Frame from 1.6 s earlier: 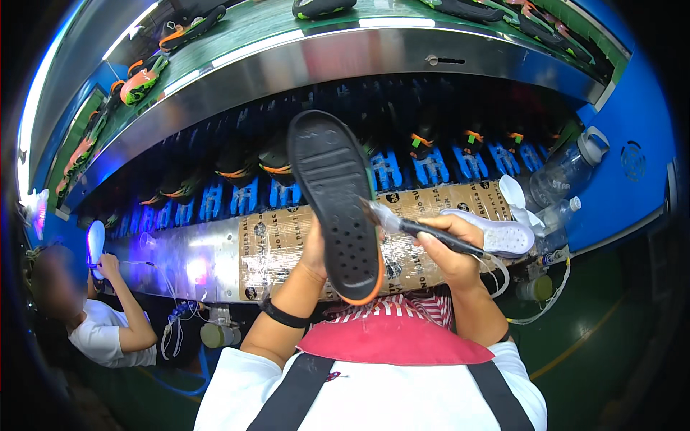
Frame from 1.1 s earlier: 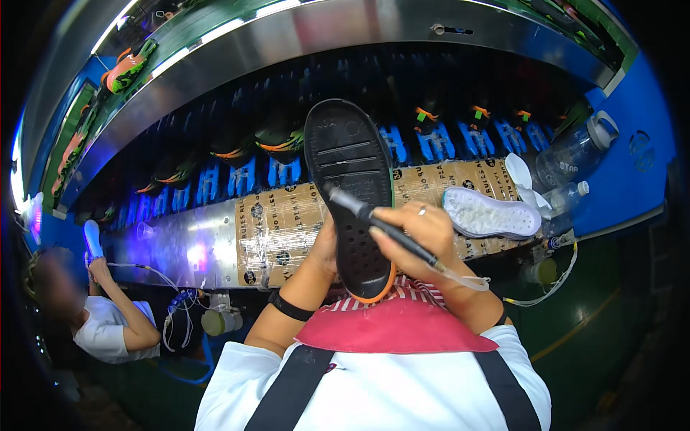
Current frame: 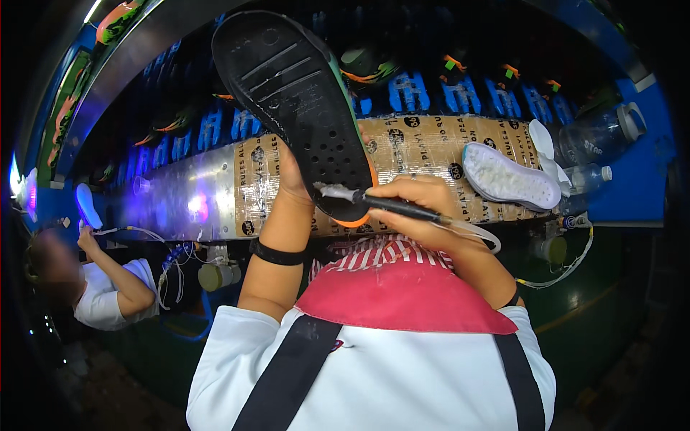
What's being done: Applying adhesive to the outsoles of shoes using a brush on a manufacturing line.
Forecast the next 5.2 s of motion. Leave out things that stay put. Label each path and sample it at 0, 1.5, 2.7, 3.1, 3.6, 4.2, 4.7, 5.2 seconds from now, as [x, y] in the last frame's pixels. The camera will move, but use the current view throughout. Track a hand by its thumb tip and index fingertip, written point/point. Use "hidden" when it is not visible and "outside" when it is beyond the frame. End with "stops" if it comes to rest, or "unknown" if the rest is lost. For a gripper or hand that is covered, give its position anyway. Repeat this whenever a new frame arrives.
black glue brush with feed tube: [383, 204] [381, 248] [413, 186] [418, 176] [417, 124] [389, 134] [380, 148] [352, 187]
black outsole with orange heel: [300, 116] [395, 162] [315, 184] [334, 192] [359, 167] [362, 166] [360, 168] [347, 157]
left hand: [272, 126]/[344, 113] [378, 140]/[385, 165] [296, 190]/[314, 162] [297, 189]/[346, 188] [314, 178]/[375, 165] [319, 179]/[368, 167] [317, 179]/[364, 166] unknown
right hand: [376, 220]/[371, 199] [375, 251]/[364, 236] [411, 198]/[407, 177] [412, 180]/[407, 167] [398, 123]/[402, 114] [379, 132]/[385, 117] [370, 151]/[376, 135] [345, 185]/[349, 167]

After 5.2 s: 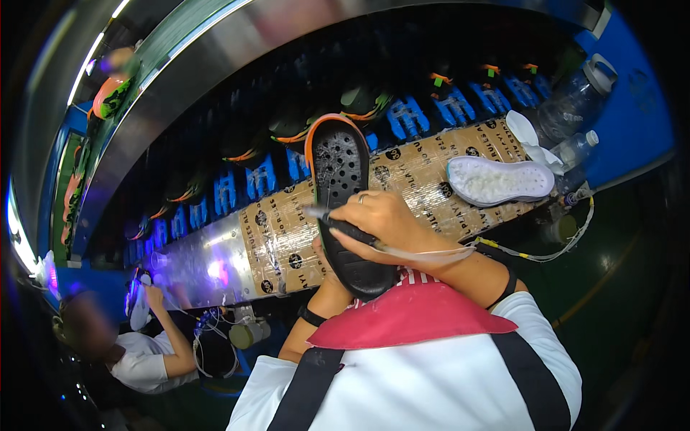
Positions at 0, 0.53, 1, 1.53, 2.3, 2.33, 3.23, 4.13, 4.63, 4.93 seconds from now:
black glue brush with feed tube: [347, 228] [352, 237] [352, 238] [354, 271] [367, 277] [364, 278] [367, 268] [374, 254] [407, 189] [390, 210]
black outsole with orange heel: [344, 200] [329, 193] [316, 190] [285, 180] [326, 175] [329, 178] [361, 230] [351, 221] [361, 227] [335, 218]
right hand: [341, 228]/[341, 212] [343, 246]/[340, 229] [346, 251]/[341, 235] [351, 277]/[342, 264] [365, 283]/[352, 270] [365, 283]/[352, 271] [368, 279]/[356, 269] [373, 268]/[363, 252] [394, 197]/[393, 186] [384, 219]/[379, 202]

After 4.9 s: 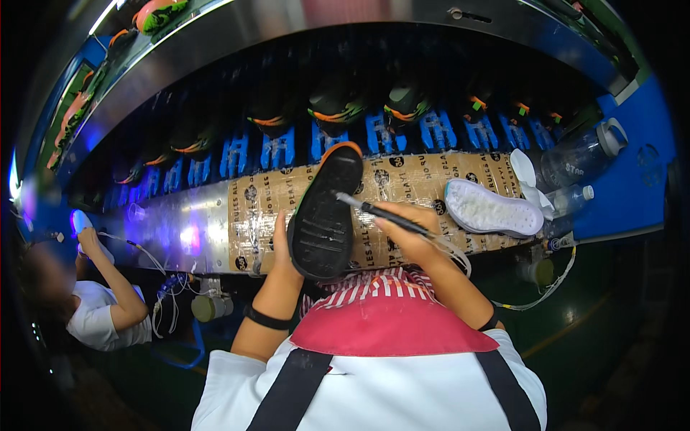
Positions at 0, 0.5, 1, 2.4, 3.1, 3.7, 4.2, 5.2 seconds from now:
black glue brush with feed tube: [386, 214] [433, 197] [448, 200] [434, 215] [414, 207] [391, 237] [373, 254] [362, 286]
black outsole with orange heel: [326, 211] [310, 195] outside outside hidden hidden hidden hidden
black outsole with orange heel: [160, 13] [160, 13] [160, 13] [202, 58] [366, 192] [332, 186] [304, 174] [297, 183]
left hand: [289, 208]/[328, 200] [271, 223]/[310, 205] outside [179, 73]/[239, 36] [342, 199]/[384, 200] [315, 197]/[356, 196] [290, 185]/[351, 179] [279, 191]/[343, 179]
right hand: [378, 222]/[377, 205] [423, 201]/[423, 187] [442, 205]/[443, 193] [433, 220]/[431, 205] [406, 213]/[414, 196] [384, 245]/[389, 228] [364, 263]/[366, 245] [352, 292]/[344, 275]

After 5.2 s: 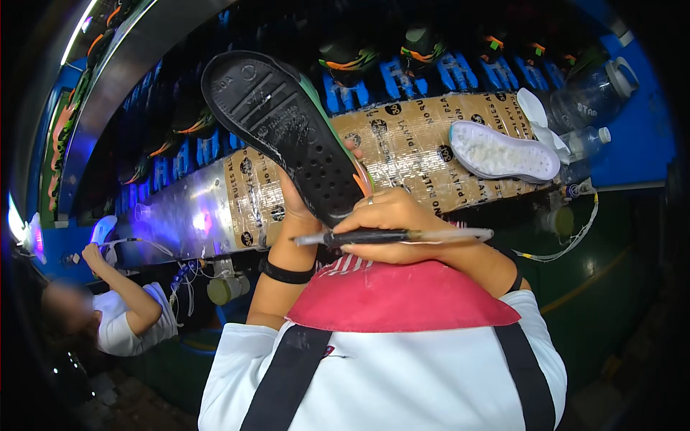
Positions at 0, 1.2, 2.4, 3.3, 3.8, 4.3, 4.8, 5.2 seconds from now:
black glue brush with feed tube: [361, 237] [365, 221] [394, 192] [381, 125] [367, 130] [351, 143] [337, 164] [337, 172]
black outsole with orange heel: [289, 140] [362, 129] [282, 116] [335, 164] [339, 164] [335, 163] [322, 156] [313, 151]
left hand: [271, 151]/[335, 129] [315, 131]/[344, 136] [263, 141]/[282, 115] [298, 182]/[353, 172] [303, 181]/[348, 163] [295, 186]/[337, 162] [284, 181]/[320, 158] [278, 180]/[315, 158]
right hand: [351, 244]/[341, 227] [361, 232]/[349, 217] [395, 207]/[388, 188] [370, 128]/[369, 118] [347, 132]/[353, 119] [340, 146]/[343, 130] [329, 175]/[329, 156] [328, 180]/[328, 161]

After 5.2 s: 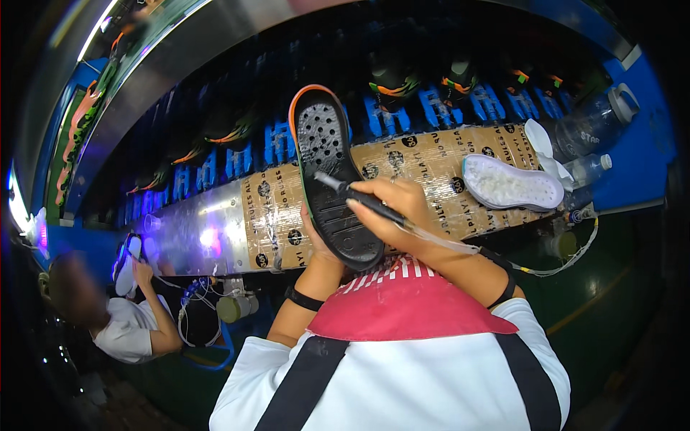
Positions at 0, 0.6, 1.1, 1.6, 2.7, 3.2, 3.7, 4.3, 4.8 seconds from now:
black glue brush with feed tube: [364, 199] [351, 243] [363, 263] [365, 243] [371, 254] [382, 260] [385, 223] [392, 213] [447, 182]
black outsole with orange heel: [333, 178] [312, 157] [312, 154] [332, 151] [374, 211] [361, 206] [372, 206] [353, 195] [327, 172]
left hand: [298, 205]/[335, 184] [281, 189]/[322, 160] [264, 181]/[303, 151] [278, 164]/[316, 149] [355, 179]/[367, 193] [339, 179]/[349, 190] [340, 189]/[363, 197] [316, 196]/[350, 188] [272, 219]/[327, 179]
right hand: [356, 207]/[356, 188] [348, 252]/[341, 236] [357, 274]/[346, 263] [359, 258]/[349, 242] [371, 261]/[362, 251] [379, 265]/[367, 256] [378, 231]/[374, 218] [381, 223]/[377, 205] [439, 188]/[438, 174]

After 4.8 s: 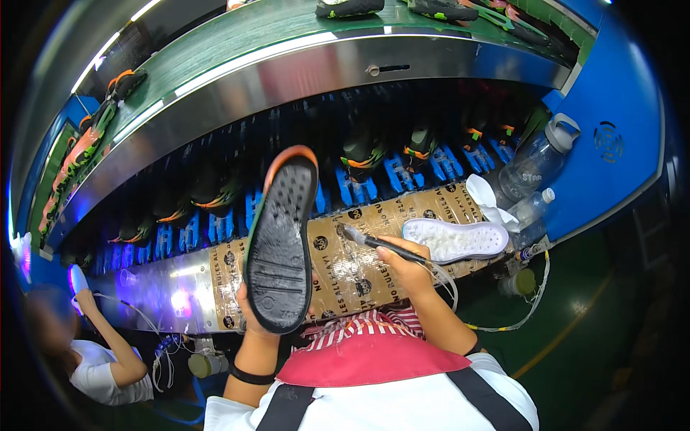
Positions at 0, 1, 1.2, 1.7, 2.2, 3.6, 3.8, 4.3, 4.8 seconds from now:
black glue brush with feed tube: [386, 246] [400, 248] [396, 248] [387, 247] [383, 256] [325, 299] [321, 288] [320, 316] [325, 297]
black outsole with orange heel: [280, 241] [283, 14] [283, 14] [283, 14] [283, 14] hidden hidden hidden hidden
black outsole with orange heel: hidden [86, 140] [82, 142] [83, 138] [113, 174] [291, 244] [290, 240] [257, 236] [243, 229]
left hand: [235, 277]/[281, 247] [143, 75]/[113, 66] [92, 143]/[70, 144] [85, 129]/[81, 115] [103, 194]/[118, 153] [275, 250]/[307, 241] [265, 253]/[302, 238] [240, 248]/[290, 229] [222, 247]/[267, 227]
right hand: [379, 251]/[378, 239] [397, 252]/[397, 240] unknown

